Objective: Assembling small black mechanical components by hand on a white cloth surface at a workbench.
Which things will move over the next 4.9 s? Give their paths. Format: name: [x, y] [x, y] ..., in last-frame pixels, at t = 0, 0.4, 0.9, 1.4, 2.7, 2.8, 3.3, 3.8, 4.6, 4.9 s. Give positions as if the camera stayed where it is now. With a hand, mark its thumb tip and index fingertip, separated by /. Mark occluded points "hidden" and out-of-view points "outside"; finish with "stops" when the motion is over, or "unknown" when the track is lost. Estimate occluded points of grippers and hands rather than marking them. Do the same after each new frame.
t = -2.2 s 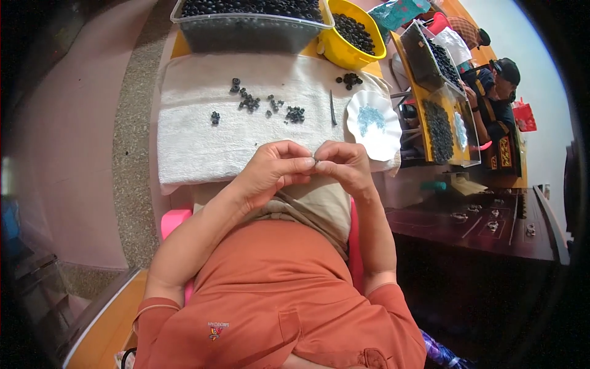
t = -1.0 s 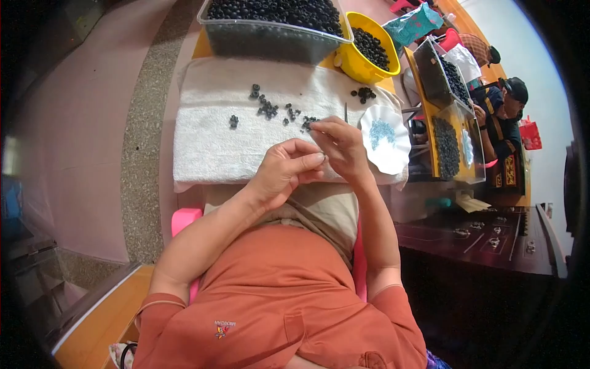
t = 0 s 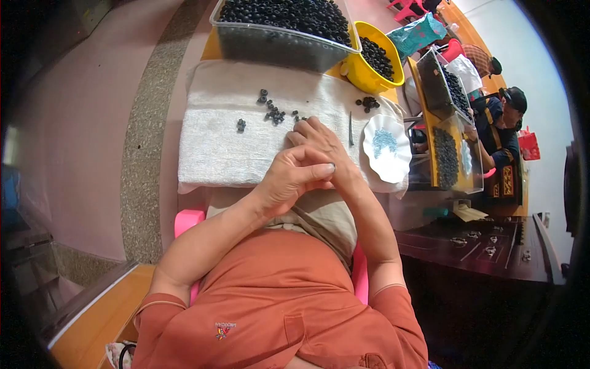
small black round cap: [334, 167] [332, 164] [321, 151] [322, 155] [313, 150] [313, 151] [335, 145] hidden hidden hidden
left hand: [326, 167]/[328, 162] [324, 164]/[324, 160] [314, 151]/[312, 147] [316, 157]/[315, 154] [310, 154]/[306, 152] [310, 155]/[307, 153] stops
right hand: [299, 150]/[297, 143] [306, 152]/[299, 138] [334, 154]/[330, 147] [327, 159]/[324, 155] [312, 159]/[320, 145] [312, 159]/[319, 147] [331, 150]/[341, 138] [398, 73]/[405, 66] [331, 139]/[328, 132] [320, 129]/[318, 121]

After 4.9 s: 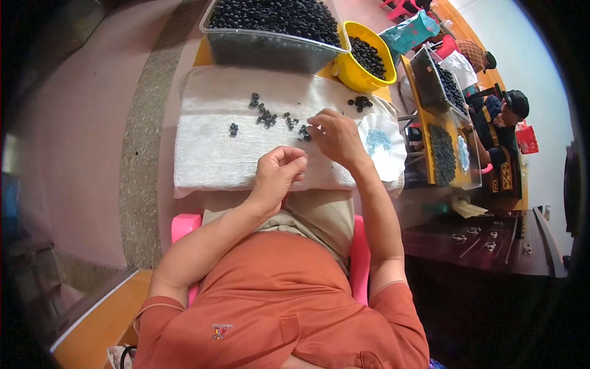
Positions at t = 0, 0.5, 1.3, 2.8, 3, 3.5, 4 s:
bunch of small black parts: [254, 100] [254, 101] [287, 116] [290, 120] stops
left hand: [304, 160]/[304, 156] [305, 160]/[306, 157] [302, 155]/[302, 154] [303, 152]/[302, 151] [306, 152]/[298, 150] [290, 148]/[286, 145] [286, 146]/[291, 143]
right hand: [313, 131]/[312, 123] [263, 103]/[258, 95] [289, 120]/[288, 109] [312, 160]/[309, 150] [313, 159]/[310, 149] [318, 154]/[316, 144] [312, 162]/[312, 152]

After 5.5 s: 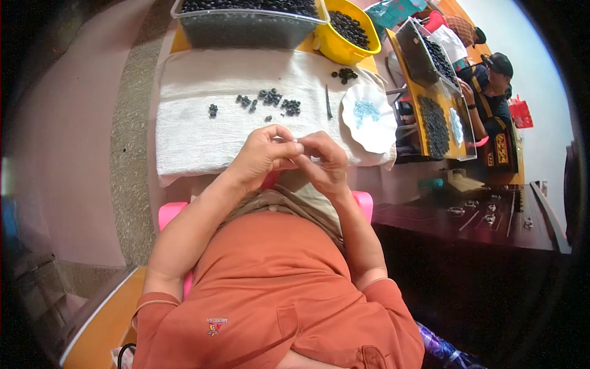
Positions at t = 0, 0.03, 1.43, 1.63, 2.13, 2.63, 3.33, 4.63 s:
small black round cap: [297, 140] [296, 140] hidden hidden hidden [311, 151] hidden hidden
left hand: [298, 146]/[292, 141] [298, 146]/[292, 141] [302, 150]/[298, 145] [302, 150]/[299, 146] [302, 150]/[299, 147] [306, 151]/[304, 147] [307, 154]/[303, 150] [248, 95]/[246, 89]
right hand: [297, 155]/[300, 145] [297, 155]/[299, 144] [379, 127]/[378, 125] [380, 128]/[379, 122] [366, 130]/[359, 128] [319, 147]/[312, 152] [312, 154]/[306, 149] [277, 122]/[274, 115]

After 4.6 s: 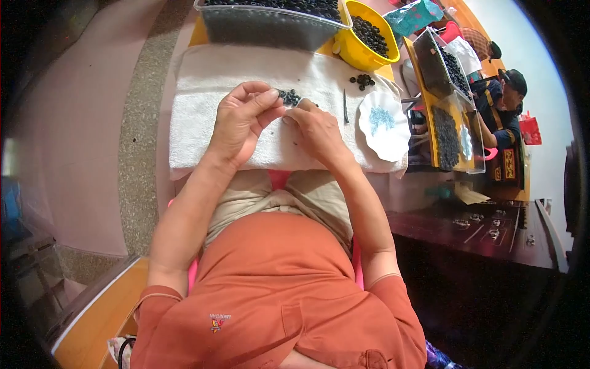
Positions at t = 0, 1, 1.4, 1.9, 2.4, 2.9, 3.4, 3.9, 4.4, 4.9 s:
small black round cap: hidden hidden hidden hidden [310, 131] [314, 138] [314, 142] hidden hidden hidden
small black insert: hidden hidden hidden [302, 116] [321, 128] [317, 138] [316, 141] hidden hidden hidden
left hand: [269, 94]/[267, 88] [270, 95]/[266, 91] [271, 96]/[268, 91] [282, 105]/[280, 101] [304, 130]/[301, 125] [311, 140]/[309, 133] [313, 144]/[309, 137] stops
right hand: [294, 122]/[291, 115] [296, 127]/[291, 125] [297, 129]/[288, 125] [311, 127]/[305, 121] [327, 126]/[323, 123] [323, 139]/[318, 136] [322, 142]/[317, 141] [321, 145]/[314, 142] [319, 140]/[312, 144] [320, 145]/[313, 140]

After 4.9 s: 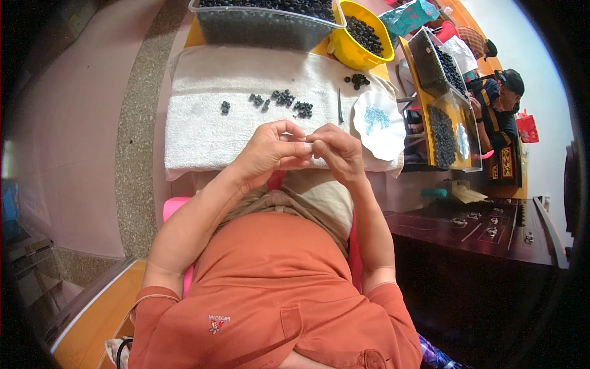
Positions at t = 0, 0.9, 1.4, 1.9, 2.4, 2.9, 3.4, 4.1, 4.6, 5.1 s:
small black round cap: hidden [310, 141] [314, 142] [313, 145] [312, 144] [402, 64] hidden hidden hidden hidden
right hand: [315, 145]/[308, 139] [306, 154]/[310, 136] [313, 150]/[317, 134] [310, 152]/[317, 137] [313, 153]/[317, 141] [388, 63]/[398, 55] [385, 78]/[385, 78] [371, 110]/[373, 105] [301, 112]/[298, 106] [282, 100]/[275, 91]

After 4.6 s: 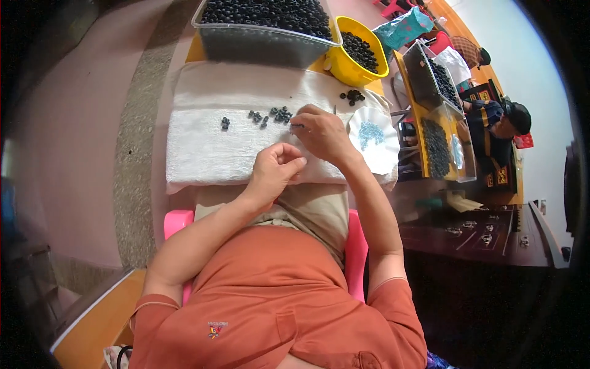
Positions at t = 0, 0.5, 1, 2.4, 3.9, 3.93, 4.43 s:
left hand: [304, 159]/[300, 158] [304, 158]/[299, 155] [291, 144]/[288, 143] [296, 147]/[294, 146] stops
right hand: [297, 129]/[295, 123] [279, 117]/[273, 108] [292, 123]/[290, 114] [299, 159]/[299, 150] [309, 161]/[306, 157] stops

